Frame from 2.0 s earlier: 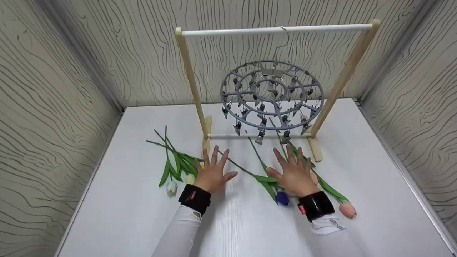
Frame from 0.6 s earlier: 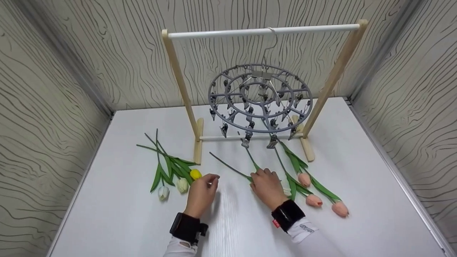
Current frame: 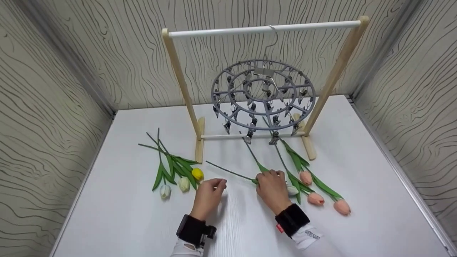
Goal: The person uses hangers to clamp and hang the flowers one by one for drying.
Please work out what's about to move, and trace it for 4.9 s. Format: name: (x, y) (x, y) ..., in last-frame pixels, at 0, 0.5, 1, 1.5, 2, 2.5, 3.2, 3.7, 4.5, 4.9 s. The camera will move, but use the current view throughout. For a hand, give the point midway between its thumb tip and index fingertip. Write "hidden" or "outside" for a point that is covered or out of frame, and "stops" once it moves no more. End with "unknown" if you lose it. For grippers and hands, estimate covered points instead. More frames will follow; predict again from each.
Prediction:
pale blue tulip: (253, 181) (252, 178) (251, 188) (253, 175) (257, 165) (258, 161) (262, 160) (261, 159) (257, 158) (255, 156)
left hand: (232, 186) (239, 171) (243, 170) (245, 160) (246, 149) (248, 145) (249, 142) (249, 141) (244, 141) (242, 140)
right hand: (264, 187) (259, 185) (266, 177) (275, 145) (274, 145) (272, 146) (271, 147) (269, 147) (269, 150) (276, 159)

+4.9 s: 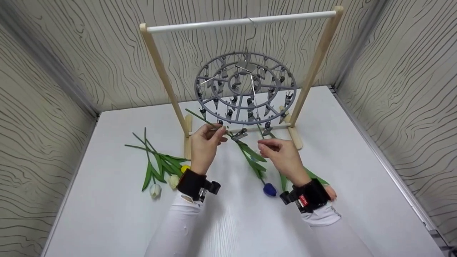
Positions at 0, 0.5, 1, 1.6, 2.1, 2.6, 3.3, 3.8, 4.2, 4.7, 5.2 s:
pale blue tulip: (241, 144) (238, 142) (235, 142) (207, 128) stops
pink tulip: (282, 176) (282, 176) (282, 176) (282, 176) (278, 167) (278, 169) (279, 171) (271, 171) (257, 175) (250, 176) (245, 164)
left hand: (229, 134) (227, 133) (221, 135) (225, 166) (233, 179) (234, 183) (235, 182) (243, 176) (246, 164) (240, 161) (235, 150)
right hand: (264, 150) (272, 158) (284, 164) (287, 169) (286, 177) (289, 177) (291, 180) (282, 176) (271, 180) (270, 157) (259, 138)

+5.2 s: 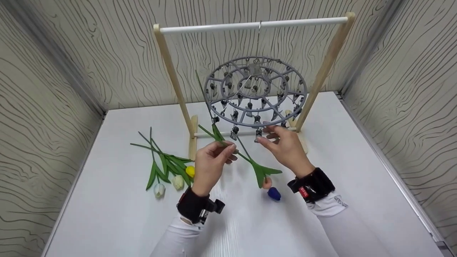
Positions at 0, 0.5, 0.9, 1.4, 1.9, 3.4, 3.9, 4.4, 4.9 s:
pink tulip: (256, 166) (254, 161) (253, 156) (255, 156) (258, 154) (252, 155) (254, 156) (251, 157) (249, 150)
left hand: (240, 152) (238, 146) (237, 143) (237, 142) (239, 140) (239, 137) (239, 137) (239, 137) (236, 135)
right hand: (265, 141) (262, 141) (266, 142) (266, 143) (267, 142) (261, 145) (262, 145) (260, 146) (270, 150)

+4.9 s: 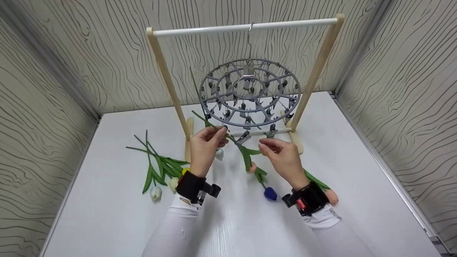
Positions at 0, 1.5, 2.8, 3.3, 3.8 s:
pink tulip: (244, 150) (239, 144) (234, 144) stops
dark blue tulip: (257, 171) (257, 171) (249, 183) (243, 190) (237, 180)
left hand: (231, 136) (221, 138) (230, 185) (236, 183) (232, 172)
right hand: (265, 150) (275, 181) (279, 210) (273, 220) (275, 198)

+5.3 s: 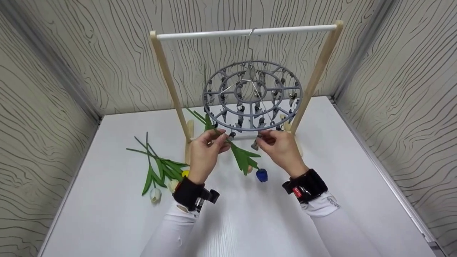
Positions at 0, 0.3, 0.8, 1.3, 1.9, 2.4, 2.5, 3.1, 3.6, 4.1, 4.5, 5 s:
dark blue tulip: (235, 148) (236, 148) (240, 149) (243, 149) (249, 154) (241, 157) (241, 157) (237, 150) (235, 146) (226, 143) (217, 130) (217, 130)
left hand: (232, 141) (235, 143) (239, 142) (240, 141) (241, 141) (238, 139) (238, 139) (234, 138) (231, 139) (225, 150) (227, 176) (235, 193)
right hand: (262, 144) (263, 147) (264, 145) (265, 145) (260, 145) (254, 149) (254, 149) (264, 158) (274, 165) (293, 172) (309, 179) (297, 174)

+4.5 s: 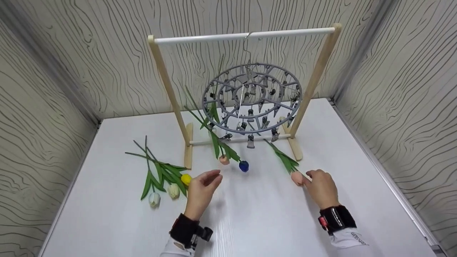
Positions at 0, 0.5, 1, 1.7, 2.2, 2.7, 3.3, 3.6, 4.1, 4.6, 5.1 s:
pink tulip: (279, 153) (281, 155) (280, 159) (279, 174) (259, 187) (247, 188) (245, 186) (243, 180) (241, 166) (243, 160) (251, 158)
left hand: (227, 179) (235, 197) (238, 198) (241, 194) (238, 183) (237, 180) (235, 177) (234, 172) (233, 158) (235, 156) (241, 154)
right hand: (309, 182) (297, 177) (301, 187) (307, 204) (286, 212) (277, 212) (272, 195) (279, 151) (271, 145) (268, 150) (263, 148)

